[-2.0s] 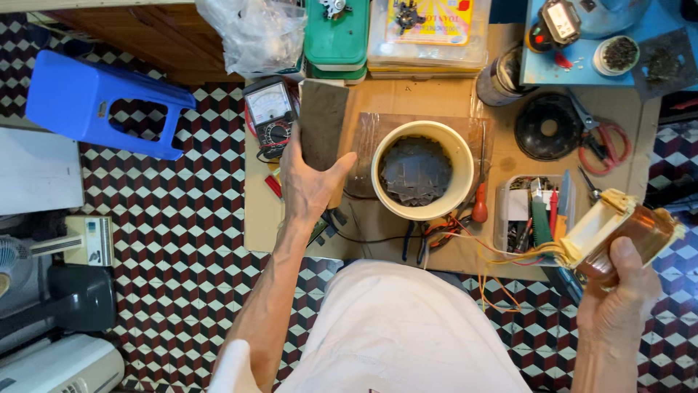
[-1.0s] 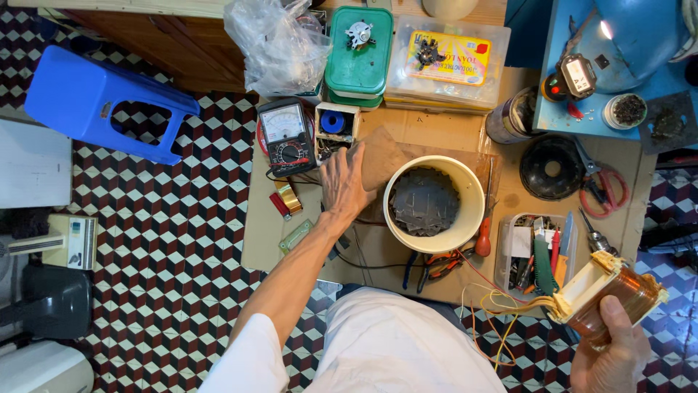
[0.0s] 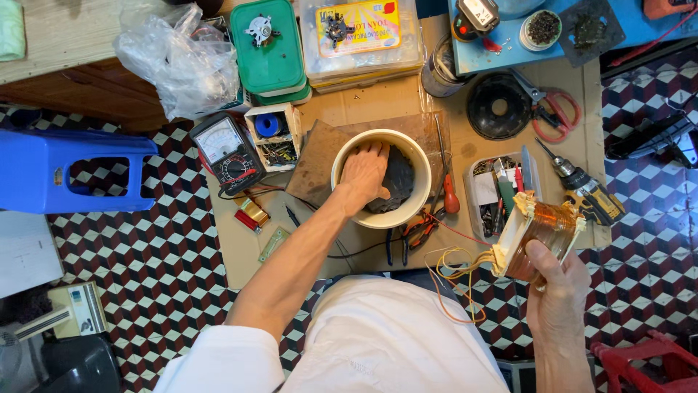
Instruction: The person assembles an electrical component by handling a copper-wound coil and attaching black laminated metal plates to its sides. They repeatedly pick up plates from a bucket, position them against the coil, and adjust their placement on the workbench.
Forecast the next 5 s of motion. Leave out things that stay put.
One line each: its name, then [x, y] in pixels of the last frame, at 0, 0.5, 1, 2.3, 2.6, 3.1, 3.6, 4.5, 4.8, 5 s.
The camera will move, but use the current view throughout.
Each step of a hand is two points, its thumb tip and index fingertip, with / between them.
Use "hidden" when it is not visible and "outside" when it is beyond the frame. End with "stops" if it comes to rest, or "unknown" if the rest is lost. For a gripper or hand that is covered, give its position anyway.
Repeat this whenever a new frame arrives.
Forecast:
copper-wound coil with lead wires: [539, 237] [538, 239] [531, 240] [613, 283] [632, 288] [635, 250] [576, 225] [554, 228] [542, 229] [542, 230]
stack of black metal plates: [393, 177] [389, 181] [387, 188] [409, 199] [476, 219] [496, 192] [503, 201] stops
left hand: [385, 198]/[384, 146] [387, 189]/[381, 153] [380, 197]/[383, 177] [395, 191]/[407, 179] [480, 212]/[474, 204] [493, 189]/[478, 176] [402, 207]/[390, 193] [405, 182]/[369, 169] [402, 177]/[370, 175] [400, 181]/[391, 180]
right hand: [537, 247]/[534, 226] [535, 248]/[533, 228] [527, 246]/[524, 229] [623, 288]/[619, 263] [642, 294]/[629, 273] [639, 256]/[626, 232] [582, 230]/[564, 209] [556, 235]/[544, 217] [545, 239]/[536, 213] [545, 240]/[538, 216]

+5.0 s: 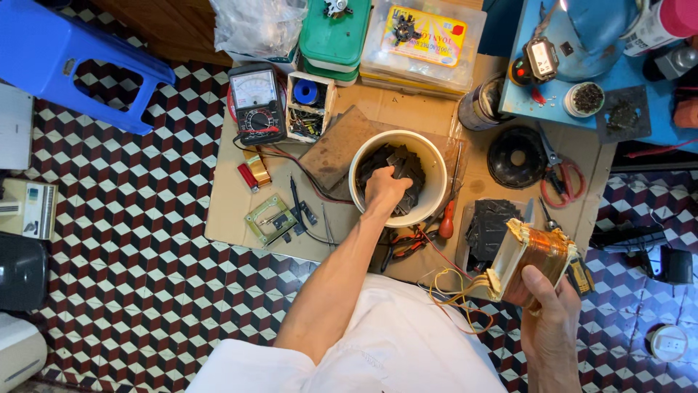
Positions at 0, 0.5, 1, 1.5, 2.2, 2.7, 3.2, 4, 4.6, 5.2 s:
copper-wound coil with lead wires: [531, 263] [586, 294] [626, 336] [578, 293] [524, 305] [520, 295] [529, 287] [521, 269] [521, 263] [530, 271]
stack of black metal plates: [399, 175] [421, 192] [507, 232] [501, 232] stops
narrow black metal strip: hidden hidden hidden hidden hidden hidden hidden [396, 168] [384, 168] [381, 128]
left hand: [411, 182]/[402, 179] [421, 197]/[416, 192] [506, 236]/[498, 224] [343, 184]/[332, 172] [355, 143]/[352, 133] [413, 178]/[401, 159] [406, 171]/[403, 153] [381, 154]/[380, 147] [385, 148]/[399, 144] [385, 137]/[387, 132]
right hand: [532, 271]/[531, 251] [587, 301]/[582, 274] [632, 343]/[626, 318] [581, 301]/[576, 271] [525, 313]/[529, 290] [521, 305]/[521, 285] [529, 296]/[524, 282] [524, 276]/[519, 261] [522, 270]/[520, 256] [531, 277]/[528, 262]

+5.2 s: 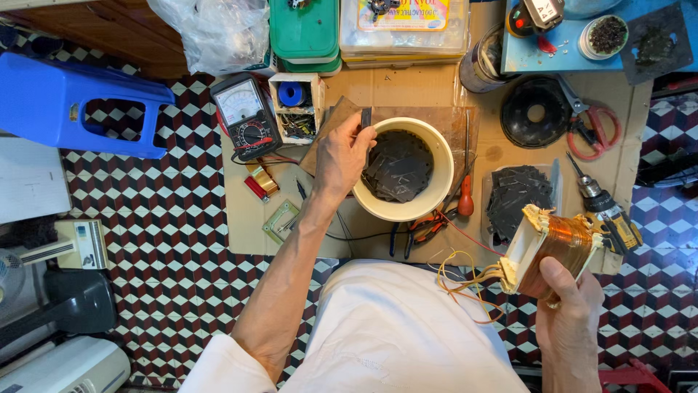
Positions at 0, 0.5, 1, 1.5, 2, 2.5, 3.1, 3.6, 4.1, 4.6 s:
copper-wound coil with lead wires: [551, 254] [544, 251] [535, 248] [547, 255] [559, 240] [436, 169] [394, 168] [422, 165] [424, 158] [415, 156]
flat brown wooden board: [330, 129] [330, 129] [327, 153] [303, 148] [399, 151] [382, 168] [356, 161] [481, 214] stops
left hand: [371, 131]/[372, 123] [394, 160]/[399, 148] [317, 169]/[290, 161] [286, 167]/[282, 165] [360, 125]/[369, 123] [362, 135]/[368, 136] [351, 128]/[347, 119] [416, 199]/[440, 129] [417, 194]/[441, 129] [429, 207]/[434, 123]
right hand: [553, 262]/[549, 241] [544, 262]/[544, 236] [539, 258]/[540, 228] [550, 262]/[549, 238] [549, 250]/[556, 221] [423, 201]/[449, 135] [419, 191]/[454, 121] [555, 246]/[560, 243] [509, 215]/[543, 207] [536, 213]/[551, 209]

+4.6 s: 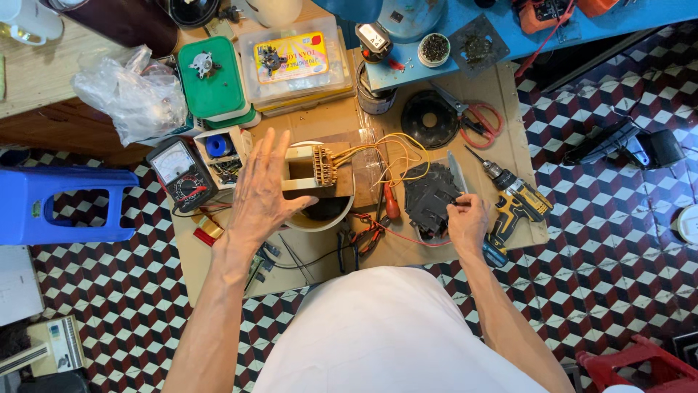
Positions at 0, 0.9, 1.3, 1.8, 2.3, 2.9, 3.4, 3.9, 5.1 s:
E-shaped black metal plate: [435, 201] [405, 206] [403, 199] [340, 192] [260, 164] [271, 180] [280, 178] [289, 176] [275, 194]
E-shaped black metal plate: hidden hidden hidden hidden [439, 203] [446, 212] [418, 226] [385, 224] [353, 182]
left hand: [312, 201]/[284, 131] [387, 207]/[405, 211] [384, 209]/[386, 209] [324, 212]/[319, 209] [262, 185]/[256, 185] [280, 181]/[268, 179] [309, 203]/[290, 143] [321, 193]/[297, 149] [304, 209]/[291, 165]
right hand: [449, 206]/[460, 200] [440, 198]/[462, 180] [428, 208]/[452, 185] [436, 212]/[461, 185] [438, 215]/[460, 186] [456, 208]/[464, 193] [450, 195]/[447, 189] [407, 194]/[400, 187] [347, 149]/[344, 148]

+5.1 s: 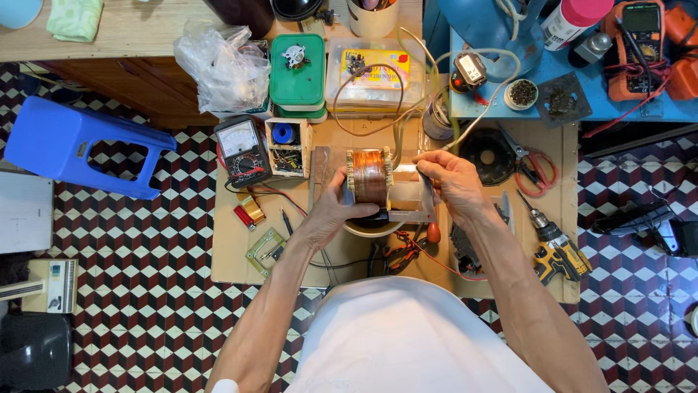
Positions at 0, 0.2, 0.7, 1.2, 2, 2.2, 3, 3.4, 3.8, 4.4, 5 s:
copper-wound coil with lead wires: [369, 177] [376, 179] [392, 178] [375, 179] [359, 173] [359, 173] [378, 175] [383, 174] [381, 175] [379, 173] [372, 197]
E-shaped black metal plate: [419, 196] [419, 199] [420, 195] [414, 199] [397, 180] [396, 183] [403, 182] [405, 184] [402, 181] [398, 177] [396, 194]
left hand: [375, 211]/[365, 167] [378, 213]/[368, 167] [384, 209]/[373, 163] [371, 213]/[364, 162] [370, 209]/[362, 153] [366, 208]/[357, 149] [370, 211]/[363, 155] [367, 215]/[337, 167] [366, 213]/[356, 186] [344, 181]/[358, 180] [368, 209]/[373, 192]
right hand: [422, 164]/[417, 162] [421, 161]/[415, 159] [418, 165]/[417, 156] [418, 167]/[419, 156] [401, 152]/[399, 146] [398, 159]/[399, 151] [401, 177]/[397, 162] [400, 184]/[397, 172] [398, 199]/[392, 182] [405, 185]/[405, 161] [419, 207]/[408, 190]

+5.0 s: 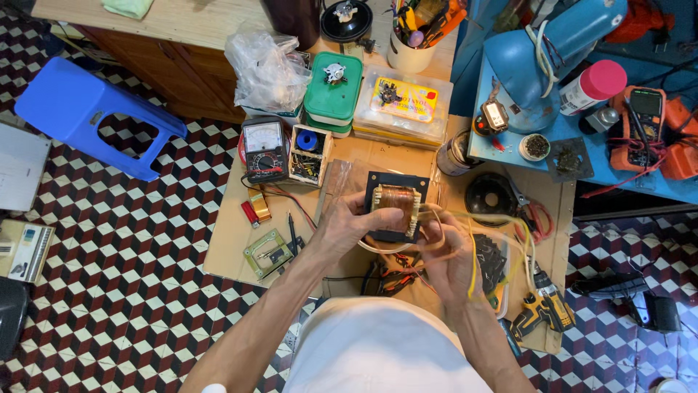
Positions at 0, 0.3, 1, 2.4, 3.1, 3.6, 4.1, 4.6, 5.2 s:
copper-wound coil with lead wires: [395, 209] [408, 219] [443, 194] [413, 188] [402, 186] [398, 179] [404, 187] stops
E-shaped black metal plate: [372, 204] [380, 211] [419, 224] [395, 205] hidden hidden hidden hidden hidden
E-shaped black metal plate: [421, 207] [436, 222] [460, 227] [432, 196] [424, 192] [422, 185] [428, 195] stops
left hand: [395, 216]/[399, 203] [410, 233]/[413, 214] [429, 249]/[432, 218] [403, 219]/[411, 192] [398, 210]/[396, 187] [394, 207]/[383, 189] [370, 226]/[356, 205] [402, 266]/[392, 242] [450, 300]/[449, 280]
right hand: [436, 227]/[428, 209] [477, 237]/[470, 226] [472, 275]/[429, 258] [465, 231]/[459, 214] [429, 215]/[445, 184] [419, 213]/[435, 182] [492, 267]/[502, 268] [479, 272]/[502, 272] [502, 284]/[506, 282]

